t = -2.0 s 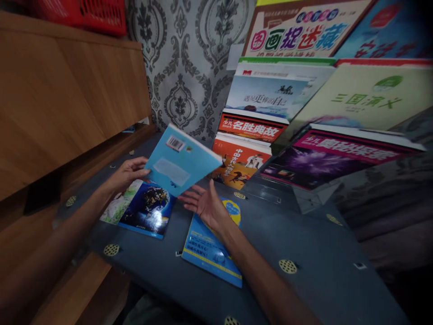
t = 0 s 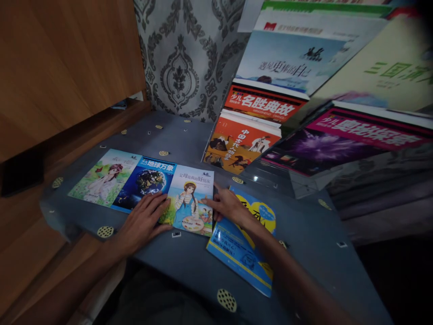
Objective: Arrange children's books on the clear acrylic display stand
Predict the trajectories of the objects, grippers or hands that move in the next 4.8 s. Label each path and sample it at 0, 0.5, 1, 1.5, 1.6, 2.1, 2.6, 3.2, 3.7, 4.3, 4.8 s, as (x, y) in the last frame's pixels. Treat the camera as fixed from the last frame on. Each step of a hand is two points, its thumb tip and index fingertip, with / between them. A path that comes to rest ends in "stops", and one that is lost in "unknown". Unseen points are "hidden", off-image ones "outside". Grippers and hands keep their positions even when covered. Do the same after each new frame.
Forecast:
blue book with yellow heart on cover: (244, 240) (244, 240) (244, 240) (244, 240) (244, 240) (235, 243) (242, 238) (258, 244) (248, 232) (189, 205) (189, 206)
left hand: (172, 227)/(173, 201) (169, 226)/(170, 202) (166, 227)/(171, 205) (166, 224)/(171, 205) (166, 224)/(171, 205) (166, 221)/(170, 212) (206, 258)/(201, 227) (244, 295)/(239, 251) (229, 250)/(227, 219) (158, 173)/(156, 162) (152, 156)/(149, 154)
right hand: (198, 203)/(204, 191) (197, 205)/(202, 193) (199, 208)/(202, 192) (199, 206)/(201, 189) (198, 206)/(201, 189) (221, 203)/(224, 190) (248, 226)/(258, 213) (277, 245)/(281, 229) (265, 234)/(265, 218) (191, 243)/(195, 209) (191, 240)/(195, 208)

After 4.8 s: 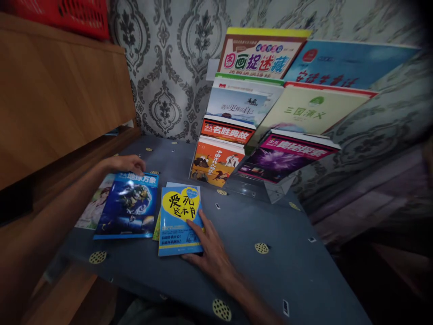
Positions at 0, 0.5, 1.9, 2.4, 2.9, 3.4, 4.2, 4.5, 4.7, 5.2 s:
blue book with yellow heart on cover: (180, 219) (154, 198) (146, 200) stops
dark blue book with Earth on cover: (130, 205) (110, 190) (206, 236) (204, 235) (208, 231) (204, 237) (219, 228) (221, 230) (227, 225) (256, 215)
left hand: (144, 176)/(142, 175) (120, 143)/(124, 146) (180, 215)/(185, 199) (183, 216)/(186, 213) (180, 215)/(185, 213) (187, 216)/(181, 197) (209, 206)/(206, 207) (200, 201)/(200, 203) (208, 199)/(208, 199) (240, 203)/(228, 205)
right hand: (184, 254)/(186, 221) (144, 231)/(152, 201) (182, 219)/(190, 198) (209, 231)/(215, 212) (177, 270)/(174, 245) (210, 242)/(212, 221) (240, 216)/(221, 213) (249, 214)/(227, 214) (257, 217)/(238, 219) (284, 212)/(261, 207)

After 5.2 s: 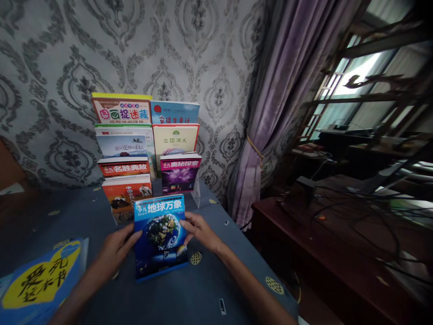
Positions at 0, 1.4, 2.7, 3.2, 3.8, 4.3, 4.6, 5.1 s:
dark blue book with Earth on cover: (161, 236) (170, 263) stops
left hand: (147, 232)/(143, 238) (143, 268)/(158, 266) (164, 252)/(169, 240) (182, 252)/(188, 241) (173, 281)/(185, 275) (153, 263)/(162, 249) (153, 267)/(162, 250) (134, 281)/(164, 268)
right hand: (179, 220)/(172, 222) (195, 258)/(182, 262) (184, 221)/(175, 218) (184, 219)/(175, 216) (181, 224)/(174, 219) outside/(122, 319) outside/(158, 296) outside/(179, 292)

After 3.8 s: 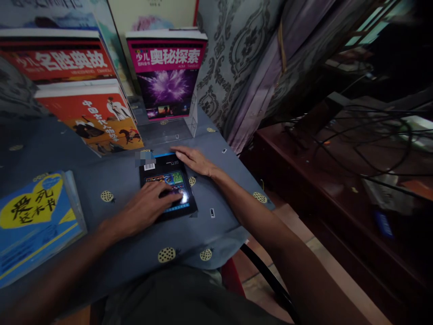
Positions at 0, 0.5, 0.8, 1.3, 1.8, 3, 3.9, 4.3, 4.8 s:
dark blue book with Earth on cover: (168, 185) (164, 185) (165, 187) (165, 186) (167, 187) (179, 192) (158, 189) (163, 188) (162, 188)
left hand: (169, 202)/(182, 196) (148, 190)/(156, 178) (149, 192)/(156, 178) (133, 203)/(160, 192) (147, 198)/(167, 193) (141, 184)/(149, 188) (134, 181)/(137, 172) (136, 180)/(138, 172) (133, 172)/(131, 164)
right hand: (175, 153)/(167, 149) (133, 260)/(125, 229) (164, 250)/(156, 213) (184, 231)/(176, 209) (184, 230)/(177, 208) (187, 206)/(180, 202) (149, 194)/(145, 181) (155, 172)/(157, 158) (161, 167)/(159, 157)

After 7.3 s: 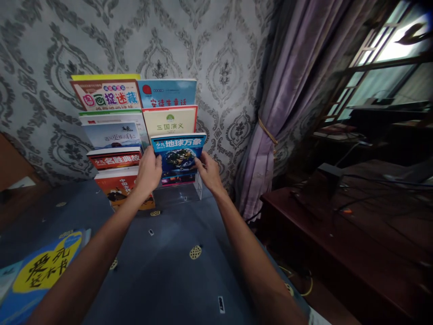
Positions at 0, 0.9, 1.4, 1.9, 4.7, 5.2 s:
dark blue book with Earth on cover: (179, 155) (178, 163) stops
left hand: (163, 157)/(162, 155) (163, 161)/(158, 147) (156, 161)/(154, 151) (156, 161)/(154, 152) (157, 161)/(157, 152) (162, 162)/(159, 155)
right hand: (195, 157)/(191, 158) (195, 164)/(193, 165) (196, 166)/(193, 162) (194, 167)/(191, 161) (190, 164)/(188, 156) (190, 165)/(188, 160)

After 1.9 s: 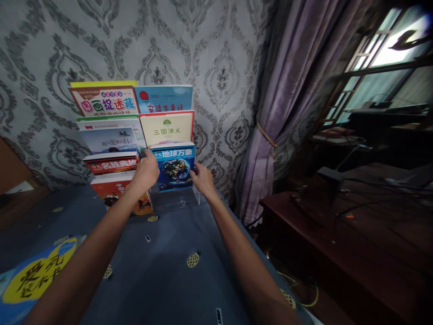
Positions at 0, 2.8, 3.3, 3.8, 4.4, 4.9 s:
right hand: (191, 172)/(189, 165) (188, 168)/(185, 160) (188, 169)/(186, 164) (189, 171)/(187, 169) (189, 172)/(188, 169) (197, 166)/(197, 158)

